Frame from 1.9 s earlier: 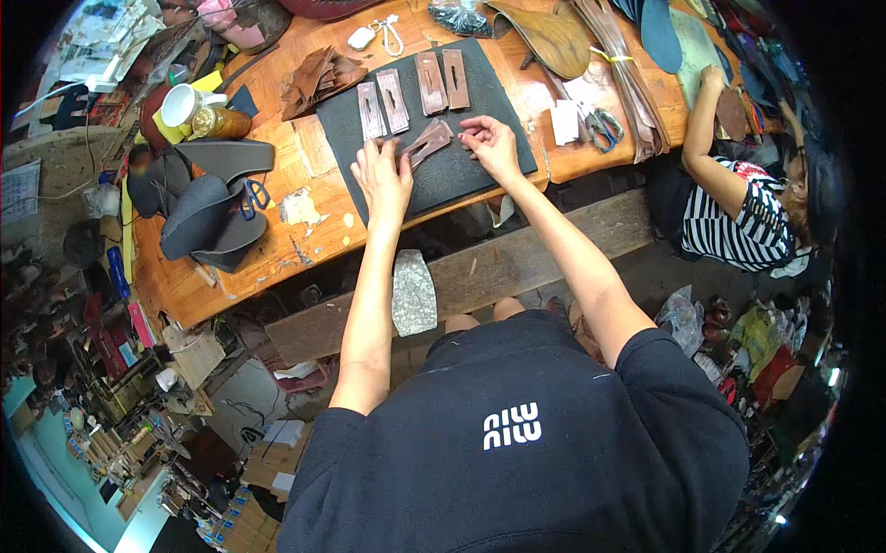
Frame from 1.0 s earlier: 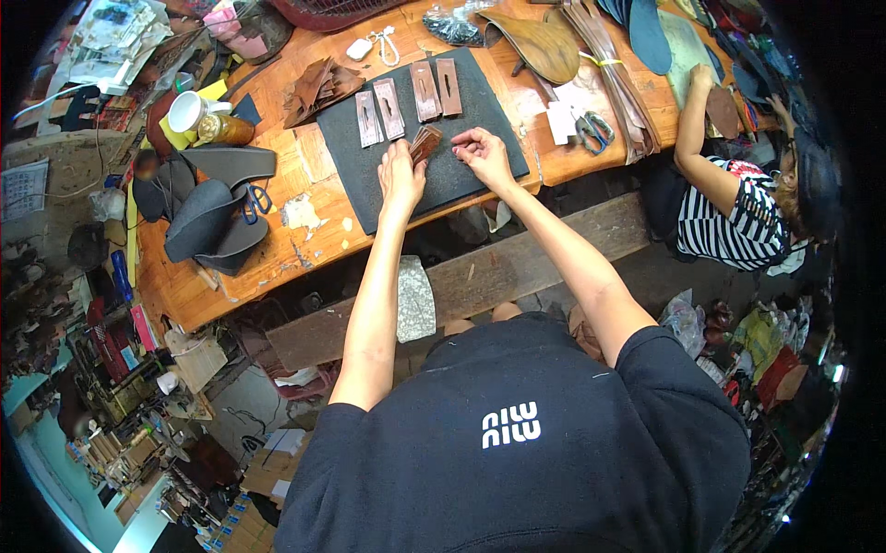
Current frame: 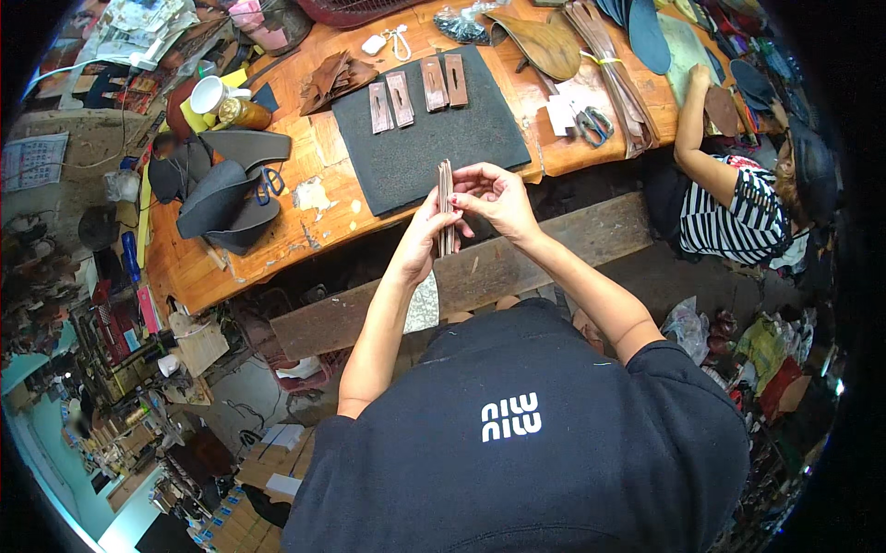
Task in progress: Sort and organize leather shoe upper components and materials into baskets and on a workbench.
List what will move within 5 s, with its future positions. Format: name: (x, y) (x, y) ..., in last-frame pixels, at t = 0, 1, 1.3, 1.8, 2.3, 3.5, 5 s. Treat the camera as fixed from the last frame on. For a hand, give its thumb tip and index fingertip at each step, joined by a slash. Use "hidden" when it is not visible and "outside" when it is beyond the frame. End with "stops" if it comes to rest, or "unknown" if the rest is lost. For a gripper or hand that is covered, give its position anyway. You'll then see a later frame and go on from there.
stack of brown leather strips: (446, 205) (399, 229) (394, 230) (406, 217) (412, 213) (416, 214) (451, 184)
left hand: (454, 209)/(460, 188) (398, 227)/(421, 209) (394, 227)/(414, 210) (417, 215)/(423, 197) (427, 216)/(430, 202) (428, 214)/(431, 207) (465, 200)/(443, 181)
right hand: (455, 198)/(453, 175) (421, 155)/(405, 129) (439, 144)/(432, 123) (480, 136)/(472, 118) (443, 182)/(434, 166) (432, 196)/(430, 183) (448, 190)/(450, 159)

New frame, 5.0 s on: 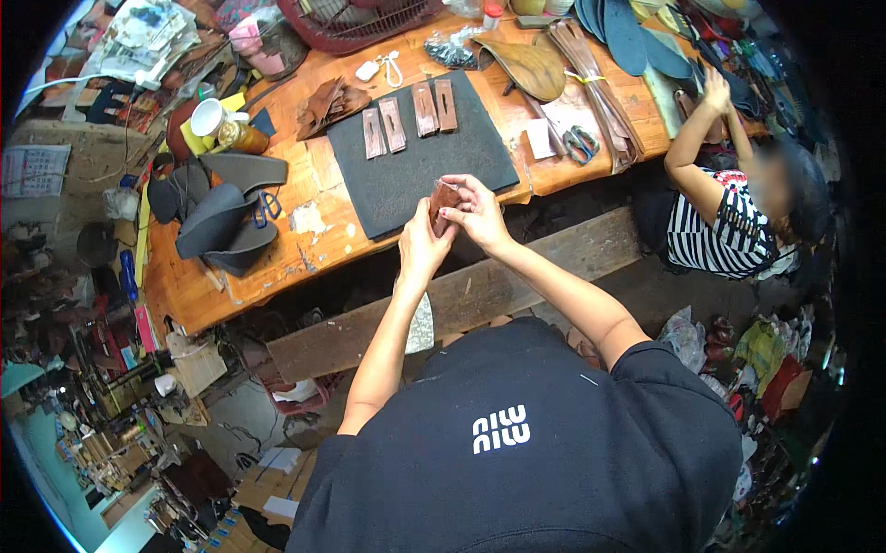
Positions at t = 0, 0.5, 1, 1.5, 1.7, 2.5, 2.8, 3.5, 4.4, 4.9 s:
stack of brown leather strips: (443, 206) (474, 110) (470, 105) stops
left hand: (456, 221)/(435, 203) (438, 197)/(414, 165) stops
right hand: (440, 212)/(441, 182) (475, 96)/(477, 78) (473, 94)/(485, 67) (541, 168)/(556, 148) (530, 165)/(542, 143) (529, 171)/(541, 148) (533, 166)/(541, 148) (522, 165)/(533, 147) (537, 151)/(542, 135) (548, 151)/(549, 135)

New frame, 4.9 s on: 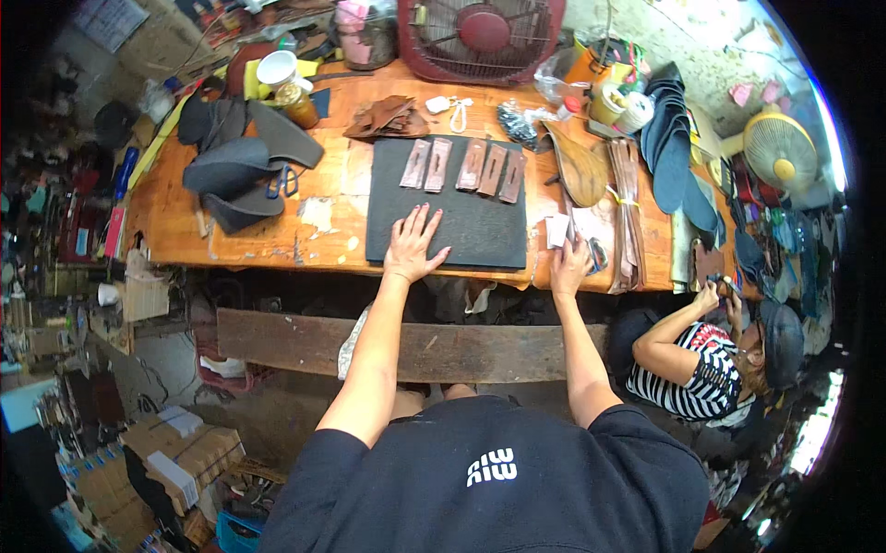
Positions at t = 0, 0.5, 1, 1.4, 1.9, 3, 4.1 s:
left hand: (447, 247)/(439, 209) (418, 319)/(410, 292) (355, 470)/(346, 465) (368, 445)/(361, 439) (415, 496)/(415, 498) (445, 499)/(445, 499) outside
right hand: (559, 249)/(566, 236) (570, 240)/(580, 230) (546, 231)/(567, 208) (473, 316)/(467, 294) (368, 334)/(359, 333) (318, 520)/(315, 522) outside

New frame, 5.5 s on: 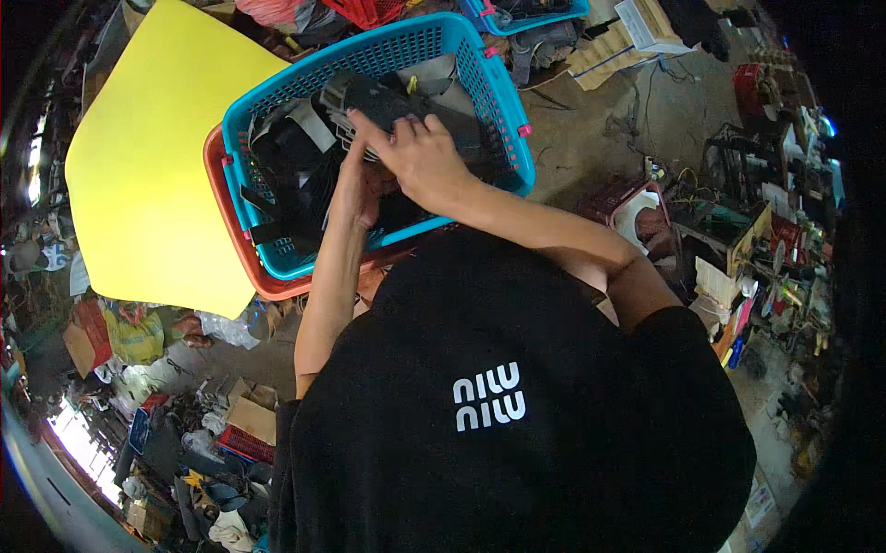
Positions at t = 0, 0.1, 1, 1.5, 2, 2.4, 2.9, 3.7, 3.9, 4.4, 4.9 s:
grey leather bundle with red band: (399, 116) (405, 122) (315, 185) (315, 192) (317, 200) stops
grey leather bundle with yellow mark: (436, 80) (436, 80) (436, 80) (436, 80) (436, 80) (436, 80) (424, 87) (362, 109) (349, 119) (422, 92) (425, 95)
curved grey leather pieces with cord: hidden hidden (460, 148) (460, 148) (445, 156) (435, 168) stops
left hand: (366, 127)/(390, 126) (341, 124)/(374, 114) (304, 186)/(298, 178) (302, 189)/(303, 189) stops
right hand: (394, 155)/(353, 111) (384, 160)/(339, 124) (453, 106)/(427, 100) (446, 115)/(415, 105) (478, 195)/(474, 193) (441, 138)/(421, 111) (422, 128)/(439, 91) (395, 169)/(400, 128) (385, 180)/(392, 131) (403, 128)/(422, 118) (413, 139)/(440, 113)

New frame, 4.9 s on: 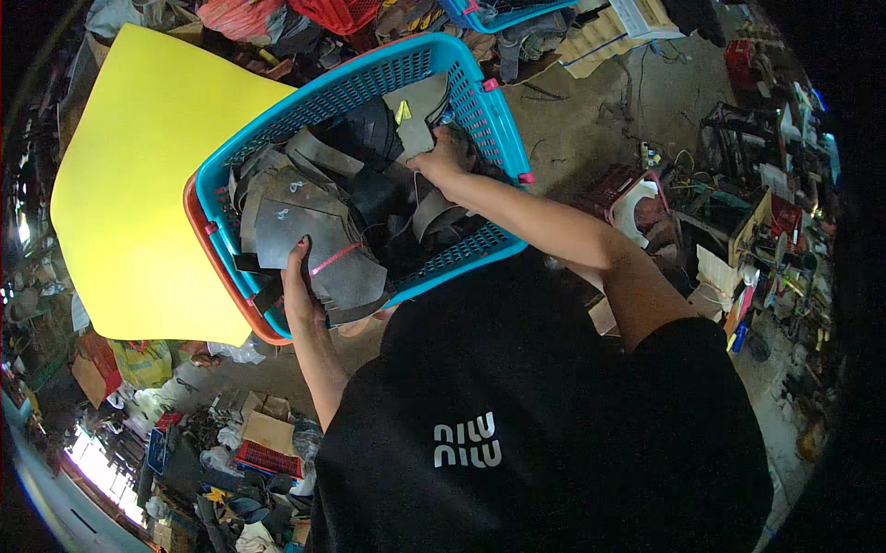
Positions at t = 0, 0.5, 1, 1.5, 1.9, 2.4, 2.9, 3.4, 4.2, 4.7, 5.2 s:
grey leather bundle with red band: (310, 246) (310, 246) (312, 247) (311, 237) (307, 237) (366, 208) (408, 151) (341, 199) stops
grey leather bundle with yellow mark: (417, 116) (331, 175) (330, 178) (413, 122) (413, 122) hidden hidden hidden hidden hidden hidden
black leather bundle with grey backing: (353, 138) (353, 138) (353, 138) (353, 138) (353, 138) (353, 138) (353, 138) (353, 138) (306, 169) (343, 104) (357, 96)
left hand: (301, 241)/(304, 235) (296, 243)/(308, 236) (295, 241)/(307, 234) (304, 240)/(303, 233) (305, 236)/(285, 235) (375, 226)/(364, 187) (347, 284)/(332, 283) (350, 285)/(345, 287) (441, 266)/(415, 223) stops
right hand: (408, 164)/(434, 131) (365, 246)/(387, 176) (351, 240)/(387, 175) (423, 156)/(446, 91) (417, 163)/(415, 100) (417, 180)/(420, 127) (431, 147)/(436, 88) (387, 229)/(345, 224) (318, 211)/(279, 177) (334, 116)/(321, 92) (348, 119)/(335, 83)

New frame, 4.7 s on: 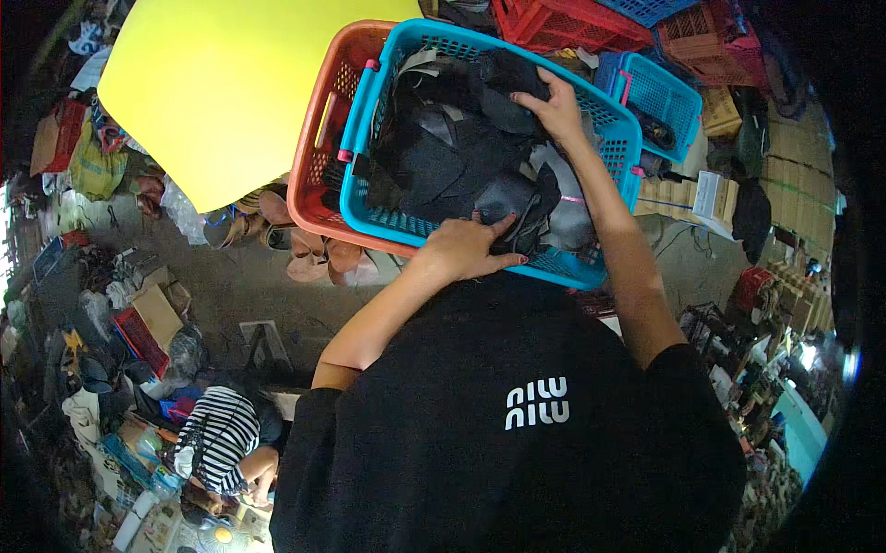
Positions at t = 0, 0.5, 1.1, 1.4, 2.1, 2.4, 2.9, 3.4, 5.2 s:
black leather bundle with grey backing: (507, 91) (538, 98) (454, 112) (464, 116) (508, 103) (526, 103) stops
glossy black leather bundle: (438, 122) (438, 122) (438, 122) (438, 122) (438, 122) (437, 155) (486, 113) (506, 106) (525, 113)
stack of flat black leather pieces: (440, 171) (440, 171) (440, 171) (440, 171) (440, 171) (440, 171) (440, 171) (440, 171) (484, 147)
left hand: (521, 263)/(509, 213) (522, 263)/(509, 215) (525, 260)/(509, 216) (521, 263)/(510, 217) (524, 262)/(511, 215) (523, 262)/(513, 213) (523, 261)/(511, 210) (525, 259)/(518, 203) (453, 149)/(461, 147)
right hand: (514, 94)/(518, 70) (543, 108)/(559, 80) (422, 178)/(416, 125) (443, 207)/(396, 175) (463, 136)/(436, 96) (454, 187)/(410, 146) (472, 141)/(446, 101) (496, 120)/(500, 83) (461, 217)/(463, 152)

